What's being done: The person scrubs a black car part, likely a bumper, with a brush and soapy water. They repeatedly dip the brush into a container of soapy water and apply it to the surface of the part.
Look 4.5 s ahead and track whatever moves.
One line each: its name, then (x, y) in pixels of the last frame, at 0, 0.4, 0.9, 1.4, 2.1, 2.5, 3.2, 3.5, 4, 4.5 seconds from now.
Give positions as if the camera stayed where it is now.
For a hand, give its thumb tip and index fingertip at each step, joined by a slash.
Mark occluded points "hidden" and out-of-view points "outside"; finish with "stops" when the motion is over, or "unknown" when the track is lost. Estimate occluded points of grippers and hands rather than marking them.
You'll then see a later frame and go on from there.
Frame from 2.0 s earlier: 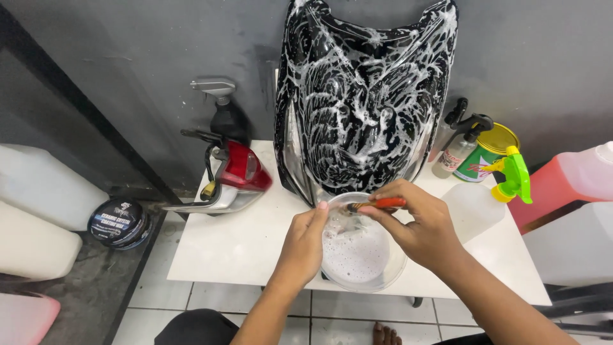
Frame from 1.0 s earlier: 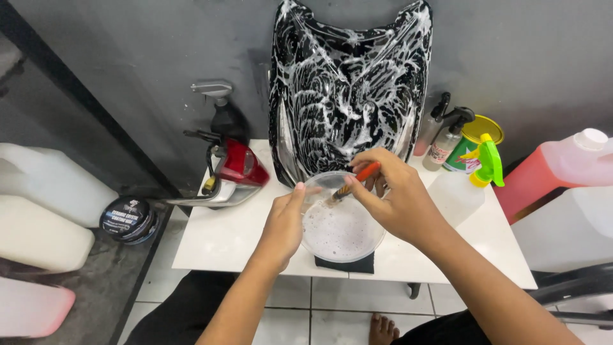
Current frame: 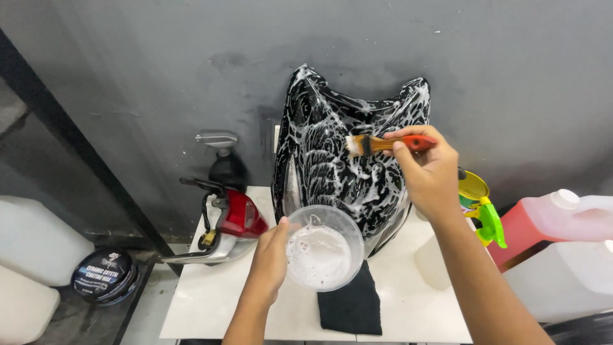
orange-handled paintbrush: (388, 145) (414, 140) (381, 166) (409, 155) (410, 154) (421, 156) (425, 131) (398, 115) (412, 113) (411, 111)
right hand: (396, 142)/(394, 137) (421, 140)/(416, 135) (387, 170)/(383, 165) (419, 156)/(417, 151) (422, 156)/(420, 154) (423, 164)/(420, 158) (428, 132)/(425, 128) (410, 113)/(406, 112) (417, 115)/(412, 112) (426, 107)/(422, 104)

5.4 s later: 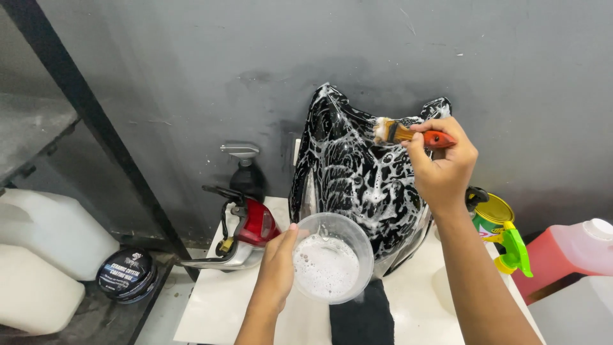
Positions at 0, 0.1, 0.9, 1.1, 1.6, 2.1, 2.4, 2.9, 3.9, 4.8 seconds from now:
clear plastic bowl of soapy water: (329, 258) (328, 257) (318, 245) (320, 247) (317, 247) (317, 249) (315, 249) (315, 250) (312, 254) (308, 255)
orange-handled paintbrush: (412, 135) (391, 131) (380, 135) (369, 119) (341, 118) (343, 103) (318, 144) (317, 126) (359, 178) (393, 197)
left hand: (292, 224)/(311, 230) (291, 224)/(310, 229) (276, 218)/(295, 219) (278, 218)/(296, 218) (275, 218)/(295, 218) (273, 220)/(294, 221) (273, 220)/(293, 221) (272, 221)/(292, 222) (271, 223)/(290, 221) (267, 225)/(286, 223)
right hand: (419, 132)/(415, 133) (398, 134)/(397, 130) (388, 130)/(384, 131) (377, 112)/(376, 113) (348, 125)/(338, 115) (349, 106)/(342, 103) (328, 150)/(315, 153) (337, 132)/(312, 125) (368, 181)/(356, 177) (401, 205)/(395, 196)

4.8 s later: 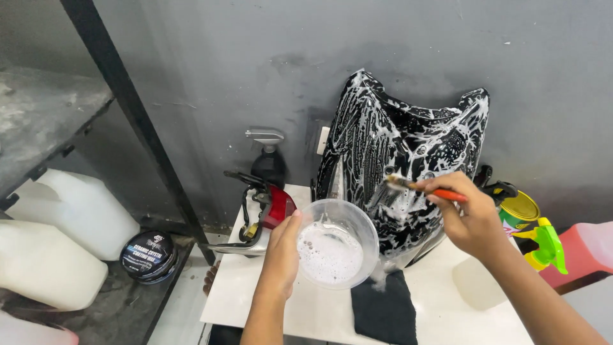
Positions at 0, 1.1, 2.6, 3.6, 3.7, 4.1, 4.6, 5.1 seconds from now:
orange-handled paintbrush: (424, 189) (430, 231) (437, 217) (474, 194) (465, 202) (450, 218) (451, 222) (468, 215)
right hand: (433, 197)/(428, 188) (439, 238)/(432, 233) (439, 227)/(437, 218) (484, 198)/(484, 194) (470, 209)/(468, 203) (459, 219)/(455, 216) (456, 229)/(453, 223) (474, 219)/(470, 215)

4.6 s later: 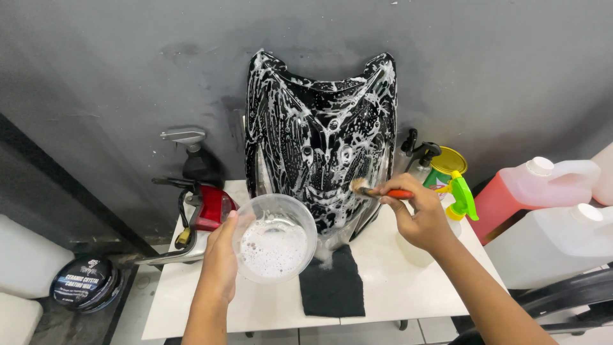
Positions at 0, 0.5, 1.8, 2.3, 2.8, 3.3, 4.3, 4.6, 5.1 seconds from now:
orange-handled paintbrush: (380, 192) (394, 182) (405, 152) (397, 140) (346, 163) (368, 141) (422, 133) (415, 122) (423, 126)
right hand: (385, 198)/(382, 193) (400, 185)/(396, 182) (411, 153)/(408, 151) (404, 138)/(405, 136) (349, 169)/(348, 162) (372, 147)/(370, 142) (434, 129)/(436, 130) (426, 120)/(430, 120) (436, 122)/(439, 123)

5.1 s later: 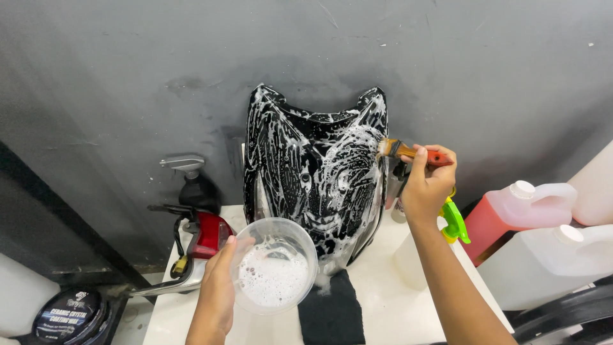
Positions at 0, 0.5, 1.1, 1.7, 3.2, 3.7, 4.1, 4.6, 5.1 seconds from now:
clear plastic bowl of soapy water: (274, 265) (270, 264) (265, 262) (263, 263) stops
orange-handled paintbrush: (413, 153) (409, 136) (403, 104) (387, 89) (383, 133) (382, 117) (364, 130) (347, 166) (405, 147)
left hand: (231, 238)/(255, 237) (228, 236)/(253, 238) (224, 233)/(251, 235) (221, 233)/(248, 235) stops
right hand: (425, 150)/(427, 150) (414, 129)/(413, 130) (411, 91)/(409, 95) (395, 92)/(388, 87) (386, 136)/(382, 132) (384, 117)/(381, 113) (373, 132)/(368, 129) (350, 173)/(347, 167) (419, 140)/(420, 144)

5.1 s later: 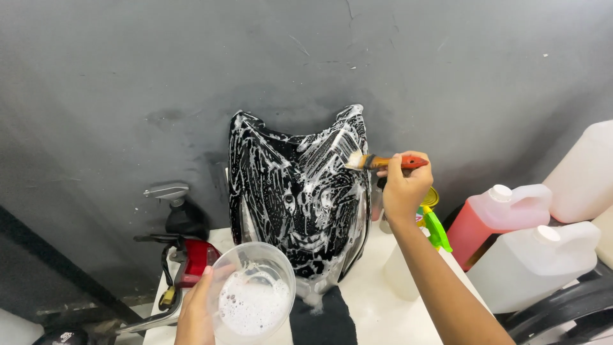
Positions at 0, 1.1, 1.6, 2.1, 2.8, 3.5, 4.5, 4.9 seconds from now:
clear plastic bowl of soapy water: (251, 292) (252, 291) (262, 290) (261, 291) (264, 294) (269, 295) (277, 295) (279, 297)
orange-handled paintbrush: (386, 163) (389, 173) (390, 186) (386, 209) (385, 231) (372, 263) (359, 291) (365, 284)
left hand: (207, 265)/(239, 263) (209, 267)/(238, 266) (219, 267)/(245, 266) (219, 268)/(244, 267) (221, 273)/(246, 270) (226, 274)/(252, 272) (233, 274)/(255, 274) (234, 275)/(256, 275)
right hand: (398, 155)/(400, 159) (394, 165)/(395, 171) (396, 179)/(396, 185) (389, 203)/(391, 207) (387, 230)/(386, 228) (370, 269)/(369, 264) (358, 297)/(353, 295) (363, 288)/(360, 286)

